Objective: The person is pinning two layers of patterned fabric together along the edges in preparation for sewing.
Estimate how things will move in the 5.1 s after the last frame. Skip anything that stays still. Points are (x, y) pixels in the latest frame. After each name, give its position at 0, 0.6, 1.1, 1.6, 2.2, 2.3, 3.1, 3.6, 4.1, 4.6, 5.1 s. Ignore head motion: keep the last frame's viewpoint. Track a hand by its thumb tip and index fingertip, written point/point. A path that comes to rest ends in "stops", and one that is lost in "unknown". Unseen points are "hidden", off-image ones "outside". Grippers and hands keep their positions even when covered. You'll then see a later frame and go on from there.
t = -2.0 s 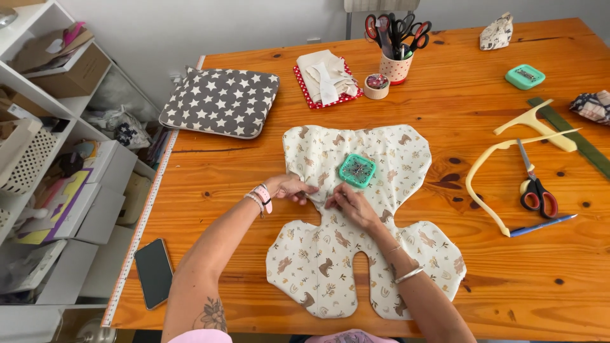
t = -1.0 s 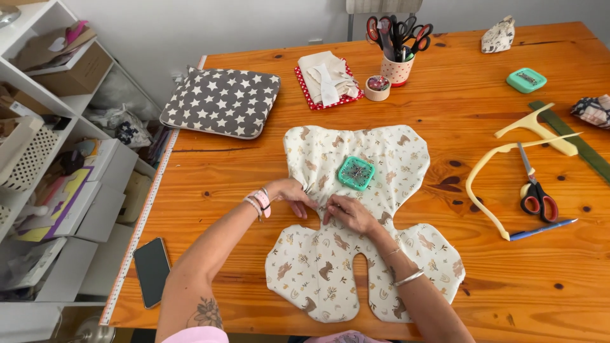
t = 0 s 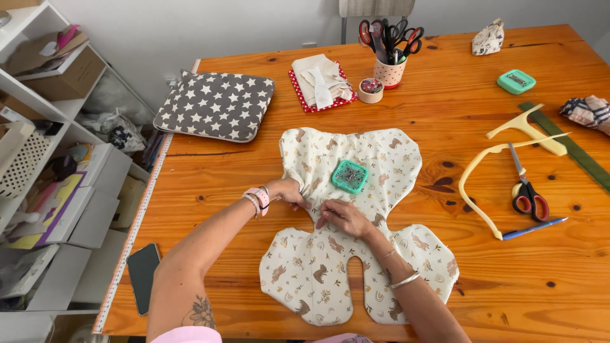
cream patterned fabric piece: (355, 223) (354, 225) (351, 227) (354, 224) (353, 224) (353, 224) (347, 224) (344, 224) stops
left hand: (310, 209)/(297, 209) (296, 193)/(274, 176) (327, 202)/(336, 186) (376, 231)/(380, 211) (379, 233)/(386, 216) (379, 233)/(385, 217) (318, 205)/(316, 192) (313, 194)/(282, 187) (306, 193)/(277, 180) (311, 191)/(286, 181) (316, 191)/(294, 177)
right hand: (322, 212)/(320, 219) (321, 213)/(318, 214) (329, 205)/(327, 211) (402, 198)/(400, 202) (401, 180)/(397, 183) (403, 178)/(400, 172) (323, 195)/(327, 200) (320, 193)/(326, 196) (316, 194)/(322, 198) (321, 193)/(321, 194) (322, 194)/(322, 196)

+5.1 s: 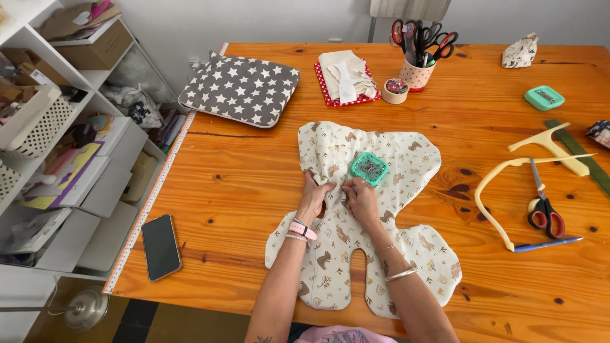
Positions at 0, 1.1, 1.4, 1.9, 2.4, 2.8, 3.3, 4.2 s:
cream patterned fabric piece: (360, 217) (374, 208) (396, 205) (399, 206) (401, 206) (401, 206) (404, 208) (405, 207)
open green pin box: (369, 169) (362, 161) (357, 190) (363, 202) (365, 203) (367, 205) (395, 201) (395, 201)
long thin yellow strip: (506, 162) (506, 162) (500, 146) stops
left hand: (338, 184)/(317, 167) (353, 186)/(342, 168) (401, 246)/(372, 221) (363, 221)/(348, 182) (372, 219)/(349, 176) (370, 219)/(347, 178) (385, 176)/(389, 157) (395, 172)/(394, 167)
right hand: (344, 187)/(344, 189) (369, 161)/(375, 151) (356, 177)/(352, 170) (351, 187)/(351, 181) (345, 188)/(347, 185) (346, 191)/(347, 188) (402, 179)/(400, 179) (395, 185)/(401, 186)

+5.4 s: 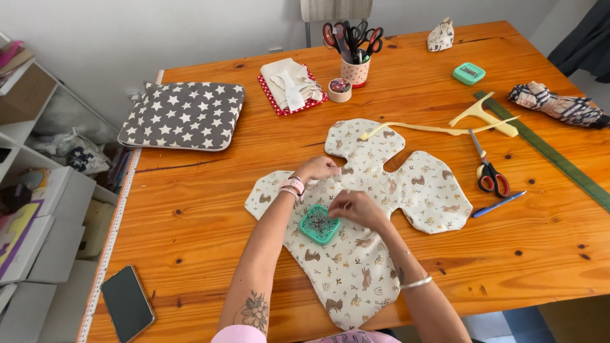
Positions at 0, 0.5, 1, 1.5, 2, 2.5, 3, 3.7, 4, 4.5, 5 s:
cream patterned fabric piece: (355, 208) (355, 207) (349, 234) (354, 232) (350, 230) (349, 229) (349, 230) (349, 233) (335, 213) (329, 216) (351, 215)
left hand: (343, 173)/(339, 170) (356, 172)/(343, 166) (374, 213)/(381, 191) (392, 180)/(391, 137) (395, 176)/(386, 164) (397, 178)/(397, 172) (388, 178)/(388, 167) (393, 207)/(379, 183) (381, 210)/(381, 183) (357, 217)/(367, 196) (358, 225)/(379, 221)
right hand: (328, 217)/(329, 212) (317, 223)/(317, 221) (399, 179)/(398, 180) (404, 185)/(407, 187) (400, 186)/(403, 190) (394, 186)/(397, 188) (393, 188)/(394, 189) (385, 175)/(385, 160) (393, 179)/(403, 166) (385, 195)/(390, 178) (393, 258)/(407, 266)

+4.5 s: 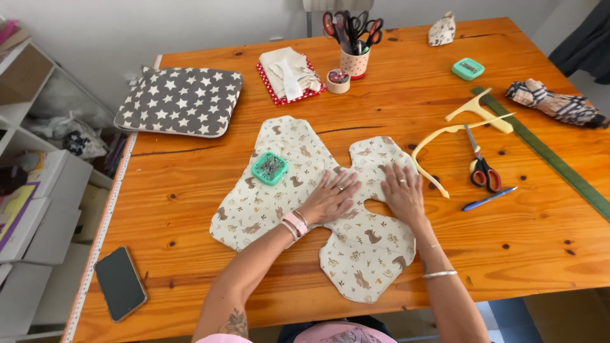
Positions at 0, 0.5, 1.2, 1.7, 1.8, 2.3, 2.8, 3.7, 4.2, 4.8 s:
cream patterned fabric piece: (326, 202) (348, 202) (349, 182) (349, 178) (347, 178) (347, 178) (347, 178) (347, 178) (344, 181) (341, 182)
open green pin box: (270, 168) (270, 168) (270, 168) (359, 127) (342, 142) (331, 150) (332, 153) (323, 158) stops
left hand: (353, 201)/(363, 182) (354, 210)/(374, 206) (334, 200)/(320, 180) (311, 200)/(311, 182) (310, 199)/(312, 183) (308, 197)/(309, 185) (307, 198)/(309, 186) (306, 199)/(309, 187) (298, 199)/(247, 175) (294, 197)/(282, 191)
right hand: (381, 182)/(387, 166) (388, 243)/(401, 252) (349, 182)/(357, 166) (354, 142)/(377, 111) (336, 159)/(353, 125) (335, 163)/(340, 161) (339, 159)/(341, 160) (330, 163)/(329, 165) (308, 190)/(308, 189) (304, 191)/(303, 190)

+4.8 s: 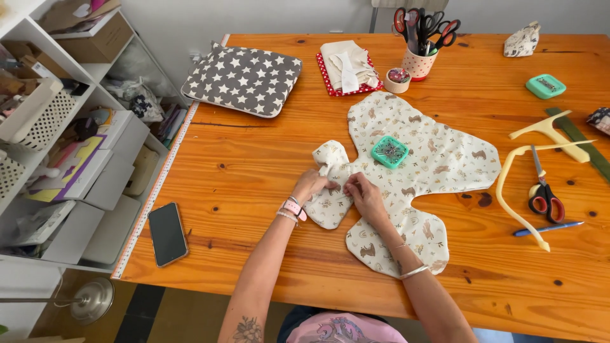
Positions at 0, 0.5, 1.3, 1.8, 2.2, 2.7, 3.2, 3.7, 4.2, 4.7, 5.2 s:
left hand: (336, 188)/(323, 181) (341, 187)/(329, 179) (335, 187)/(326, 179) (337, 189)/(324, 183) (339, 189)/(325, 184) (336, 188)/(324, 182) (337, 191)/(325, 180) (353, 187)/(367, 171) (363, 199)/(371, 182) (377, 182)/(377, 169) (415, 171)/(382, 134)
right hand: (349, 185)/(347, 183) (345, 191)/(349, 191) (349, 188)/(351, 187) (344, 192)/(348, 191) (341, 195)/(346, 195) (344, 197)/(346, 196) (341, 194)/(344, 193) (359, 212)/(359, 208) (386, 154)/(390, 153) (393, 181)/(401, 177) (414, 151)/(417, 151)

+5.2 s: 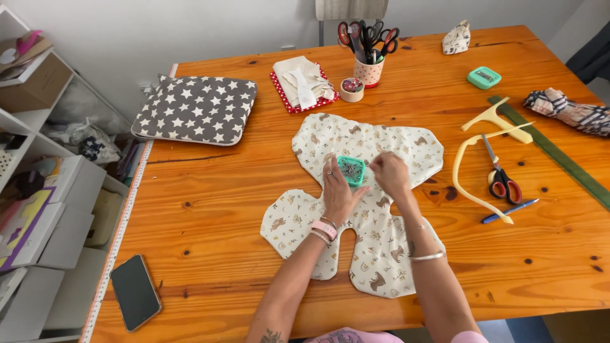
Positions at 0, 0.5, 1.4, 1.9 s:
cream patterned fabric piece: (358, 199) (358, 200) (354, 225) (350, 216)
open green pin box: (350, 171) (385, 183) (458, 200) (458, 200)
left hand: (372, 189)/(334, 157) (388, 206)/(363, 166) (351, 180)/(347, 162) (344, 165)/(340, 151)
right hand: (369, 166)/(373, 166) (377, 180)/(381, 169) (341, 170)/(348, 156) (341, 154)/(350, 144)

